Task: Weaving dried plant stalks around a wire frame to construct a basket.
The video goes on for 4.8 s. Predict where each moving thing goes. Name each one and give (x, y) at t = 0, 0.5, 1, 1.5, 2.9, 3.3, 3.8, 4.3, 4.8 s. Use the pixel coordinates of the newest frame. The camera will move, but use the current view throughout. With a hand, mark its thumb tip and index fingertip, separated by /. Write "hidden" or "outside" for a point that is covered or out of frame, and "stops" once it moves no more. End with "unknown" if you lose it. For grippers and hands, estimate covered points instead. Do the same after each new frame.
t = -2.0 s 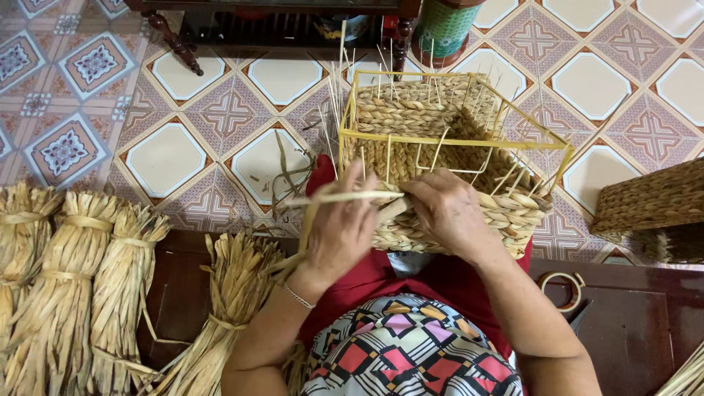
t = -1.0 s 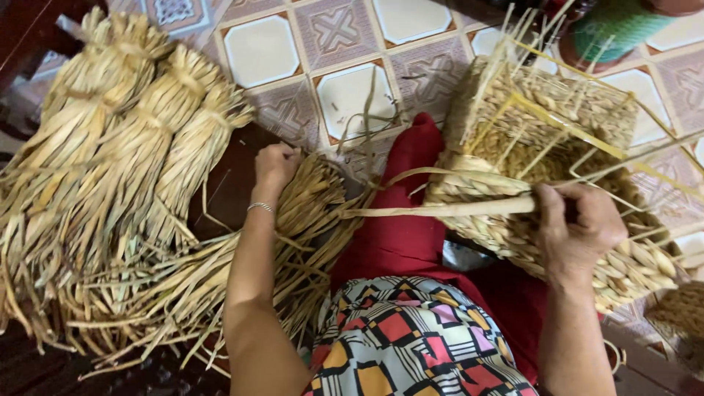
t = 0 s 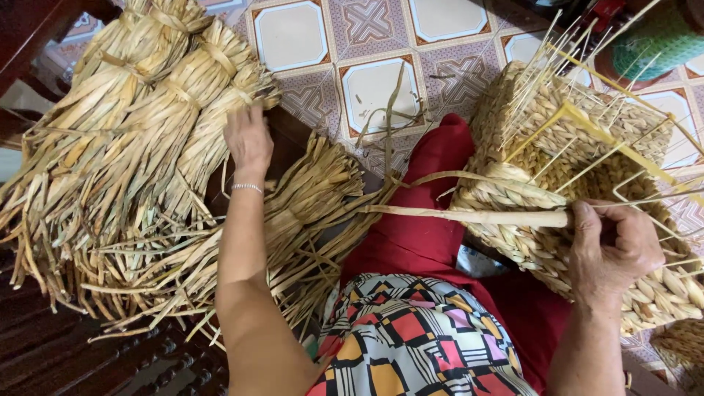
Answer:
partly woven wire-frame basket: (577, 215) (571, 209) (572, 206) (591, 205) (640, 224) (660, 226) (628, 227) (638, 226) (629, 225)
loosely tied bundle of dried stalks: (288, 215) (258, 204) (238, 194) (258, 195) stops
thick dried stalk: (484, 217) (481, 209) (482, 206) (490, 207) (554, 210) (510, 168) (557, 138) (483, 156) (518, 186)
left hand: (265, 120)/(259, 103) (286, 200)/(302, 156) (303, 178)/(295, 127) (358, 155)/(361, 156) (542, 227)/(557, 206) (558, 187)/(575, 171) (548, 178)/(548, 182) (556, 214)/(558, 212) (500, 187)/(492, 185)
right hand: (587, 208)/(592, 214) (589, 211)/(594, 218) (589, 207)/(595, 212) (582, 201)/(589, 204) (585, 192)/(619, 190) (578, 217)/(595, 190) (590, 211)/(596, 200) (570, 208)/(565, 199) (566, 185)/(583, 187)

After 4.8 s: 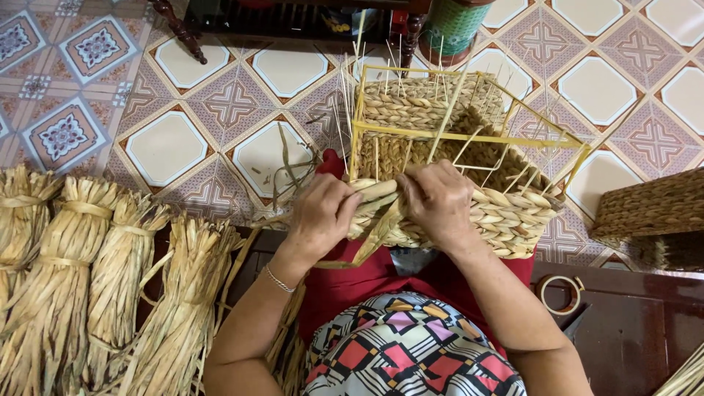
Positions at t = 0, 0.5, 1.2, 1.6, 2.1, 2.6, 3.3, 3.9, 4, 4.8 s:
thick dried stalk: (368, 194) (336, 197) (340, 173) (339, 178) (355, 211) (334, 226) (354, 120) (333, 164) (317, 176) (321, 191)
left hand: (362, 198)/(354, 201) (357, 222)/(357, 216) (368, 186)/(368, 177) (371, 195)/(375, 205) (348, 199)/(345, 159) (319, 214)/(318, 163) (349, 180)/(350, 158) (341, 168)/(350, 167) (318, 171)/(331, 180) (316, 181)/(314, 188)
right hand: (397, 177)/(408, 173) (395, 187)/(389, 177) (396, 190)/(398, 179) (395, 182)/(400, 174) (386, 186)/(393, 185) (381, 169)/(400, 151) (376, 166)/(379, 159) (369, 178)/(370, 165) (369, 180)/(369, 172) (359, 182)/(353, 167)

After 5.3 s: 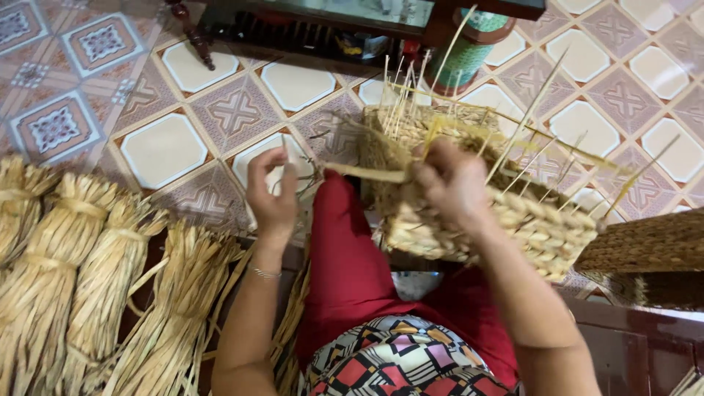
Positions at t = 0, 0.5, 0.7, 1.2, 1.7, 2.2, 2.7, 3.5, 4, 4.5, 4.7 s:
partly woven wire-frame basket: (495, 198) (454, 170) (448, 173) (438, 194) (437, 198) (420, 196) (427, 197) (434, 196) (445, 195) (429, 192) (429, 191)
left hand: (295, 164)/(286, 151) (304, 150)/(307, 151) (331, 167)/(325, 159) (339, 188)/(318, 172) (465, 276)/(476, 265) (493, 242)/(502, 226) (510, 226)/(514, 230) (491, 236)/(493, 230) (513, 281)/(537, 243) (501, 223)/(505, 212) (510, 220)/(510, 220)
right hand: (420, 165)/(422, 158) (631, 158)/(635, 140) (593, 186)/(595, 171) (562, 230)/(588, 209) (538, 237)/(546, 225) (536, 240)/(532, 235) (536, 239)/(534, 235) (534, 235)/(534, 237) (534, 225)/(540, 224) (524, 236)/(526, 228) (530, 235)/(534, 227)

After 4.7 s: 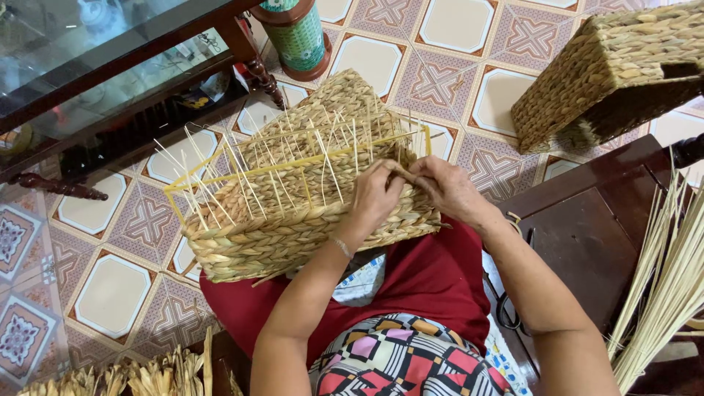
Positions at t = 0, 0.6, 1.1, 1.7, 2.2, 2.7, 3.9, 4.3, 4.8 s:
partly woven wire-frame basket: (308, 201) (313, 200) (314, 194) (322, 194) (321, 195) (315, 198) stops
long dried stalk: hidden hidden hidden hidden hidden (232, 305) (302, 249) stops
left hand: (397, 175)/(399, 174) (381, 194)/(375, 191) (307, 220)/(301, 216) (184, 360)/(170, 350) (172, 371)/(169, 366) (311, 256)/(307, 248) (382, 232)/(383, 223) (392, 241)/(374, 222) (372, 185)/(367, 179)
right hand: (415, 181)/(415, 171) (406, 194)/(406, 179) (411, 181)/(412, 174) (417, 175)/(419, 171) (416, 181)/(418, 176) (415, 185)/(419, 179) (411, 171)/(409, 164) (408, 185)/(399, 176) (401, 191)/(398, 181)

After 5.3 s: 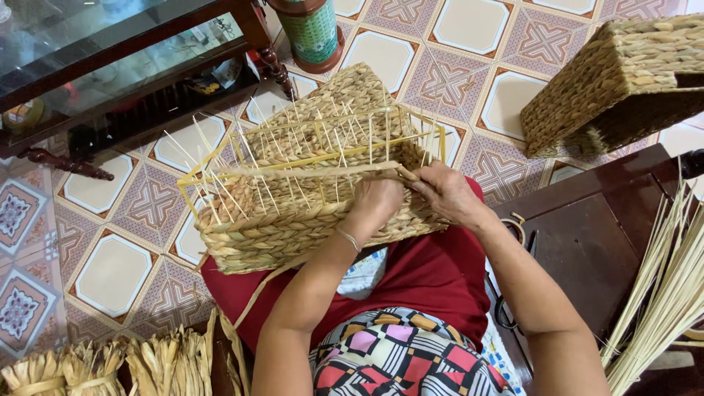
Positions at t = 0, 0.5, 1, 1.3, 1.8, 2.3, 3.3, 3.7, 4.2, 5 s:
long dried stalk: (297, 262) (307, 270) (301, 266) (299, 260) (302, 225) (315, 195) (292, 227) (286, 236) (300, 245) (294, 261)
left hand: (391, 185)/(389, 191) (401, 204)/(405, 204) (366, 213)/(366, 211) (356, 206)/(349, 191) (352, 210)/(352, 204) (378, 186)/(390, 176) (359, 210)/(337, 180) (333, 225)/(333, 216) (371, 224)/(368, 220) (382, 176)/(380, 180)
right hand: (412, 185)/(412, 180) (408, 186)/(407, 180) (408, 176)/(411, 175) (405, 174)/(411, 149) (397, 202)/(391, 184) (403, 187)/(403, 181) (387, 198)/(391, 192) (385, 181)/(393, 164) (384, 187)/(380, 179) (389, 192)/(385, 184)

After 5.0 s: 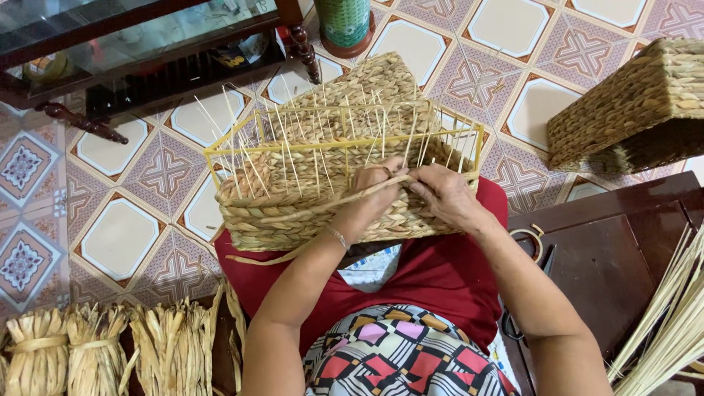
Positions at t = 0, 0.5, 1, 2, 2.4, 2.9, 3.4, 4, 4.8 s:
long dried stalk: (308, 244) (334, 247) (348, 241) (338, 244) (338, 245) (339, 247) (337, 246) hidden hidden
long dried stalk: hidden hidden hidden hidden hidden hidden (192, 271) (281, 236) (289, 232)
left hand: (406, 169)/(402, 173) (386, 199)/(380, 178) (359, 204)/(348, 210) (200, 304)/(192, 300) (185, 318)/(176, 318) (167, 320)/(164, 317) (197, 273)/(195, 263) (405, 188)/(404, 182) (363, 231)/(367, 224)
right hand: (412, 186)/(409, 178) (406, 191)/(401, 182) (400, 176)/(400, 166) (407, 178)/(407, 167) (408, 180)/(410, 170) (408, 183)/(407, 171) (405, 184)/(410, 172) (417, 191)/(420, 187) (398, 180)/(397, 168)

